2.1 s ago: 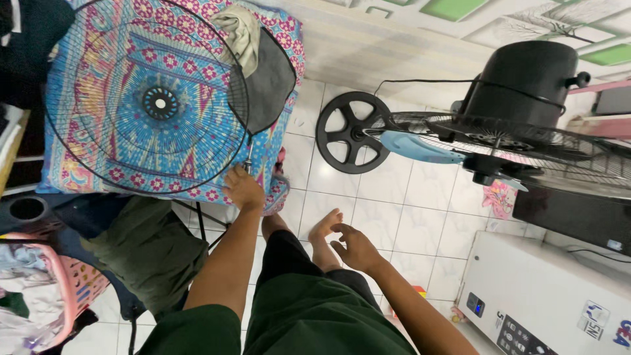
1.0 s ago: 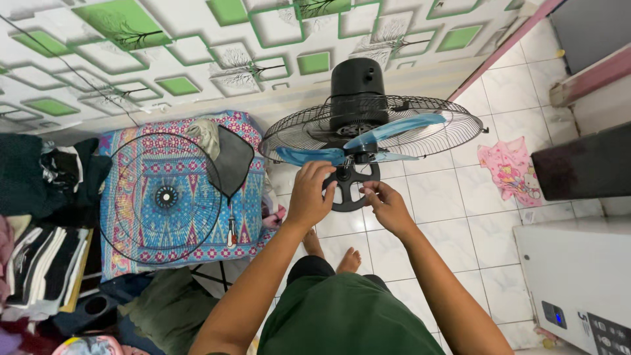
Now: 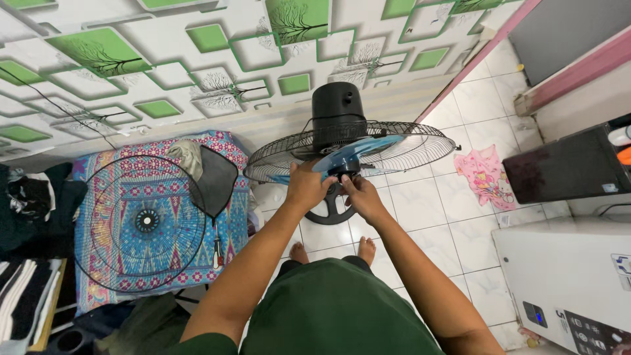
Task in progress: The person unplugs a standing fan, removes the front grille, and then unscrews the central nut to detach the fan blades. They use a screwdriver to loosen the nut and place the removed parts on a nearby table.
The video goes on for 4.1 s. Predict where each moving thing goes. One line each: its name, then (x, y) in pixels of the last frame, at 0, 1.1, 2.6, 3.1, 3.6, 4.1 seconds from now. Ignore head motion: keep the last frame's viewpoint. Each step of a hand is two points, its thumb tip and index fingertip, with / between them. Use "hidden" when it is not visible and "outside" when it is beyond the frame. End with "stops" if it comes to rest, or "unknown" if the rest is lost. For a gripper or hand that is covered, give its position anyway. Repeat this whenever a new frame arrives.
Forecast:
round black blade nut: (345, 175) (356, 179) stops
left hand: (335, 180)/(330, 163) (350, 181)/(345, 165) (346, 183)/(340, 176) (345, 184)/(338, 173) stops
right hand: (344, 177)/(342, 186) (360, 176)/(352, 190) (363, 180)/(361, 189) (367, 181)/(361, 189) (353, 184)/(356, 200) (364, 181)/(361, 192)

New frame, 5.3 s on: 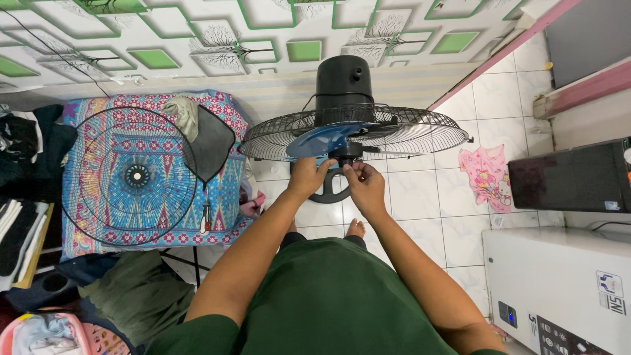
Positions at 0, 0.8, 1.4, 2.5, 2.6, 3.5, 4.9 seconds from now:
right hand: (346, 168)/(347, 169) (351, 165)/(342, 179) (341, 171)/(346, 177) (356, 158)/(350, 165) (358, 158)/(348, 169) (359, 160)/(353, 173) (354, 158)/(352, 166)

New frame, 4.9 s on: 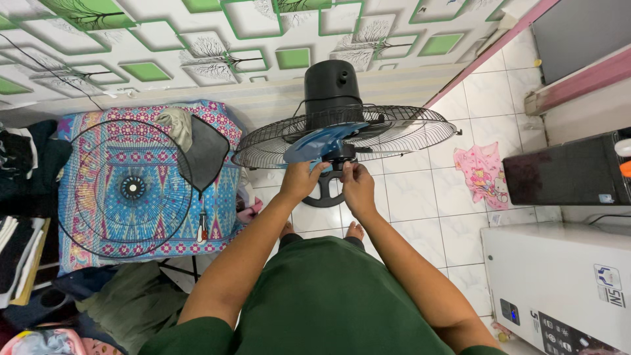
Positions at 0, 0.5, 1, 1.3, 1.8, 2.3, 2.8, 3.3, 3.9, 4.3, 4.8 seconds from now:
round black blade nut: (339, 165) (340, 166) (342, 165) (342, 165) (340, 167) (340, 174) (333, 180) (292, 193) (214, 209) (189, 226) (183, 228)
left hand: (329, 163)/(325, 153) (330, 164)/(325, 152) (331, 163)/(326, 153) (331, 163)/(326, 153) (329, 165)/(323, 155) (329, 164)/(324, 161) (321, 173)/(313, 161) (286, 193)/(287, 188) (218, 213)/(219, 211) (188, 230)/(192, 229) (180, 231)/(181, 234)
right hand: (344, 162)/(343, 170) (347, 164)/(339, 179) (337, 167)/(337, 181) (347, 163)/(341, 179) (340, 167)/(338, 182) (348, 171)/(335, 184) (334, 188)/(329, 188) (295, 204)/(293, 189) (221, 225)/(223, 204) (225, 224)/(226, 216) (230, 219)/(233, 213)

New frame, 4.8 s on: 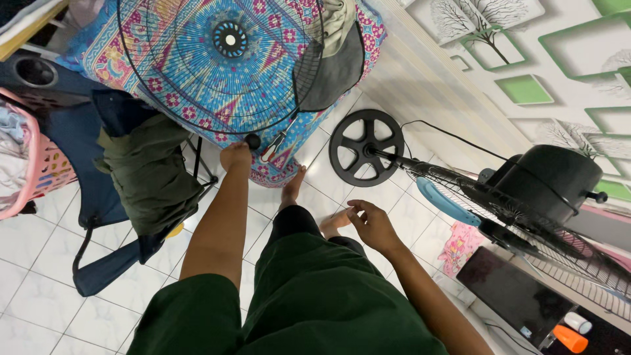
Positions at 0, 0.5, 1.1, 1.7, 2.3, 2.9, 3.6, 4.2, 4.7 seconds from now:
blue three-blade fan propeller: (498, 233) (498, 233) (498, 233) (498, 233) (487, 230) (480, 227) (483, 236) stops
left hand: (245, 139)/(242, 141) (274, 153)/(258, 154) (287, 135)/(271, 132) (428, 234)/(431, 220) (506, 273)/(504, 249) (499, 271)/(497, 246) (498, 271)/(517, 233) (502, 272)/(519, 256) (501, 277)/(517, 259)
right hand: (349, 213)/(349, 203) (356, 216)/(356, 206) (372, 230)/(373, 219) (502, 277)/(509, 279) (514, 283)/(555, 275) (507, 277)/(543, 273) (515, 289)/(548, 284) (520, 286)/(556, 281) (514, 287)/(545, 280)

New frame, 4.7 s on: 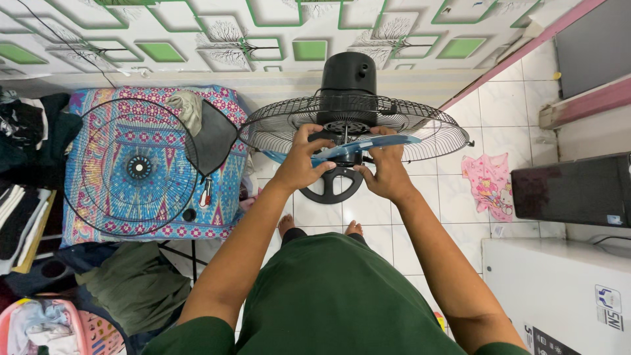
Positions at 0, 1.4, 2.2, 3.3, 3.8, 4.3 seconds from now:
blue three-blade fan propeller: (345, 154) (342, 166) (327, 217) (203, 217) (158, 180) (140, 179)
left hand: (334, 168)/(332, 148) (333, 179)/(331, 156) (316, 229)/(306, 211) (194, 221)/(187, 212) (170, 197)/(147, 169) (155, 192)/(136, 167)
right hand: (356, 169)/(361, 146) (356, 182)/(361, 168) (342, 230)/(341, 212) (217, 214)/(220, 205) (169, 176)/(174, 170) (172, 164)/(177, 151)

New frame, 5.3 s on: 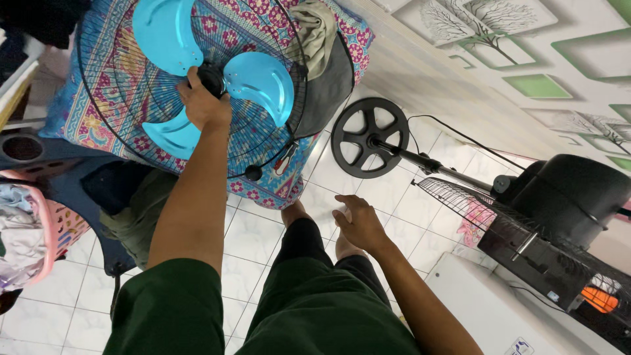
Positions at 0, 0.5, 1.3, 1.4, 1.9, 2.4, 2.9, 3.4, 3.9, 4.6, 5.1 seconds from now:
screwdriver: (290, 151) (290, 151) (292, 155) (299, 167) (413, 238) (479, 278) (507, 263) (508, 250) stops
left hand: (228, 98)/(194, 68) (262, 128)/(251, 114) (297, 180)/(302, 170) (305, 191)/(309, 181) (407, 277)/(409, 254) (569, 340)/(574, 345) outside outside outside stops
right hand: (336, 213)/(337, 197) (342, 217)/(344, 200) (382, 236)/(381, 220) (383, 240)/(383, 224) (410, 262)/(402, 267) (488, 311)/(476, 311) (518, 289)/(502, 286) (517, 274)/(502, 272) (517, 272)/(502, 269) stops

